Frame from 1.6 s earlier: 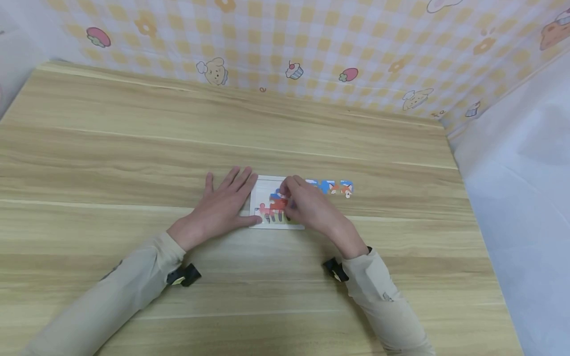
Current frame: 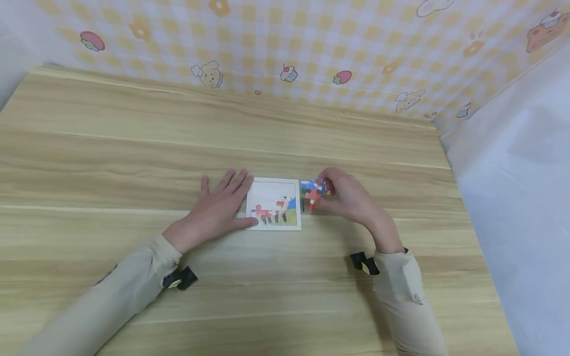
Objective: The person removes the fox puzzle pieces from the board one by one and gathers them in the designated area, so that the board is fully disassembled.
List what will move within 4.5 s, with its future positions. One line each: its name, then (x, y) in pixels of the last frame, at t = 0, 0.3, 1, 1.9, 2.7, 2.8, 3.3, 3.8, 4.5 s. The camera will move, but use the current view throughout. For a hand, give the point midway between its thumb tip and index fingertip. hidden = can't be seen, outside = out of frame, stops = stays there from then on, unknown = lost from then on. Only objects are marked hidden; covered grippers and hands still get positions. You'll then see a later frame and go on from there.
blue and orange fox back puzzle piece: (315, 193) (321, 195) (327, 202) (325, 207) (325, 206) (324, 206) hidden hidden hidden
right hand: (313, 196) (323, 197) (329, 204) (329, 209) (327, 207) (325, 206) (301, 206) (290, 207) (289, 208)

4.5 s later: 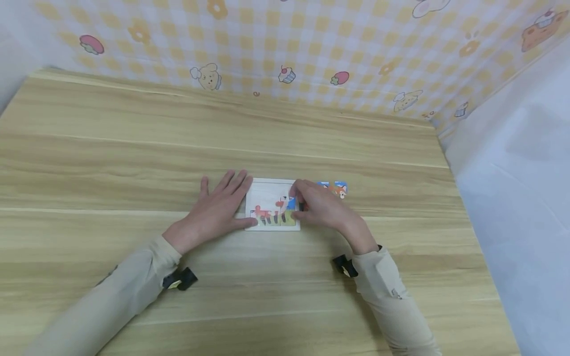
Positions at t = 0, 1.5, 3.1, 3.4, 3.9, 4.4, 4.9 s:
blue and white fox chest puzzle piece: (287, 203) (286, 203) (292, 204) (298, 202) (313, 203) (327, 197) (343, 202)
right hand: (289, 208) (289, 205) (296, 206) (303, 205) (316, 206) (333, 201) (350, 205)

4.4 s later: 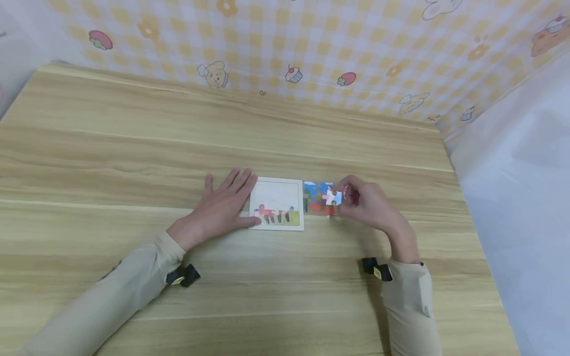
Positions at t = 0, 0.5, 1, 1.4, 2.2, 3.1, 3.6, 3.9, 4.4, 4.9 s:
blue and white fox chest puzzle piece: (332, 198) (348, 203) (350, 206) stops
right hand: (338, 202) (355, 206) (353, 211) (353, 213) (350, 213) (350, 213) (351, 212) (348, 206) (292, 210) (265, 220)

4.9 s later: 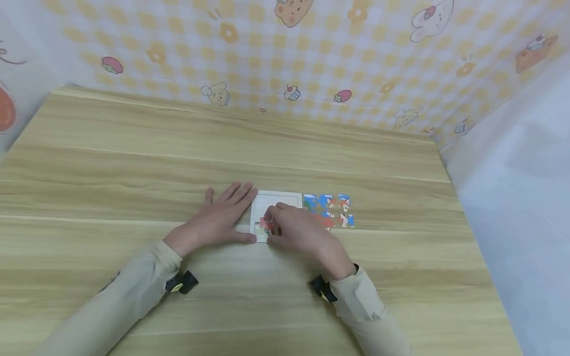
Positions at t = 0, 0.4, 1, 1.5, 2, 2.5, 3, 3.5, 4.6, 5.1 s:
green grass and fox tail puzzle piece: (262, 228) (262, 228) (262, 228) (261, 227) (261, 227) (262, 226) (306, 213) (316, 234) (312, 236) (311, 236)
right hand: (266, 232) (265, 233) (264, 231) (264, 231) (263, 230) (265, 228) (308, 219) (320, 238) (314, 242) (313, 240)

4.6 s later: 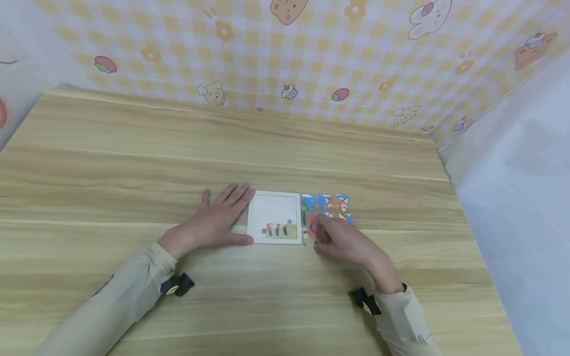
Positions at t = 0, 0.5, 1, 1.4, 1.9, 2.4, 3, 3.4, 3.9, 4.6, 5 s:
right hand: (312, 242) (311, 241) (310, 239) (310, 239) (305, 234) (286, 230) (280, 232) stops

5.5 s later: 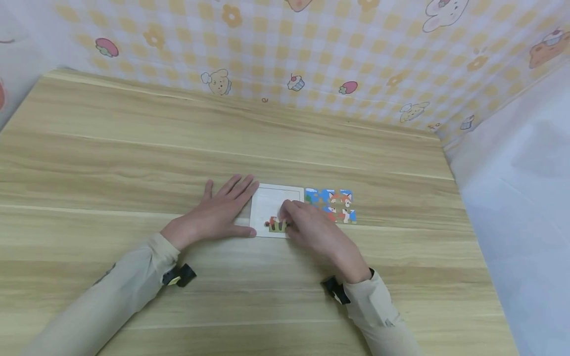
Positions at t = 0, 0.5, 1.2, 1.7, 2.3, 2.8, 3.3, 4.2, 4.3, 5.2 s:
green fox legs puzzle piece: (276, 224) (277, 223) (284, 225) (308, 222) (334, 222) (334, 231) (332, 234) stops
right hand: (283, 223) (285, 223) (292, 226) (318, 223) (344, 225) (343, 234) stops

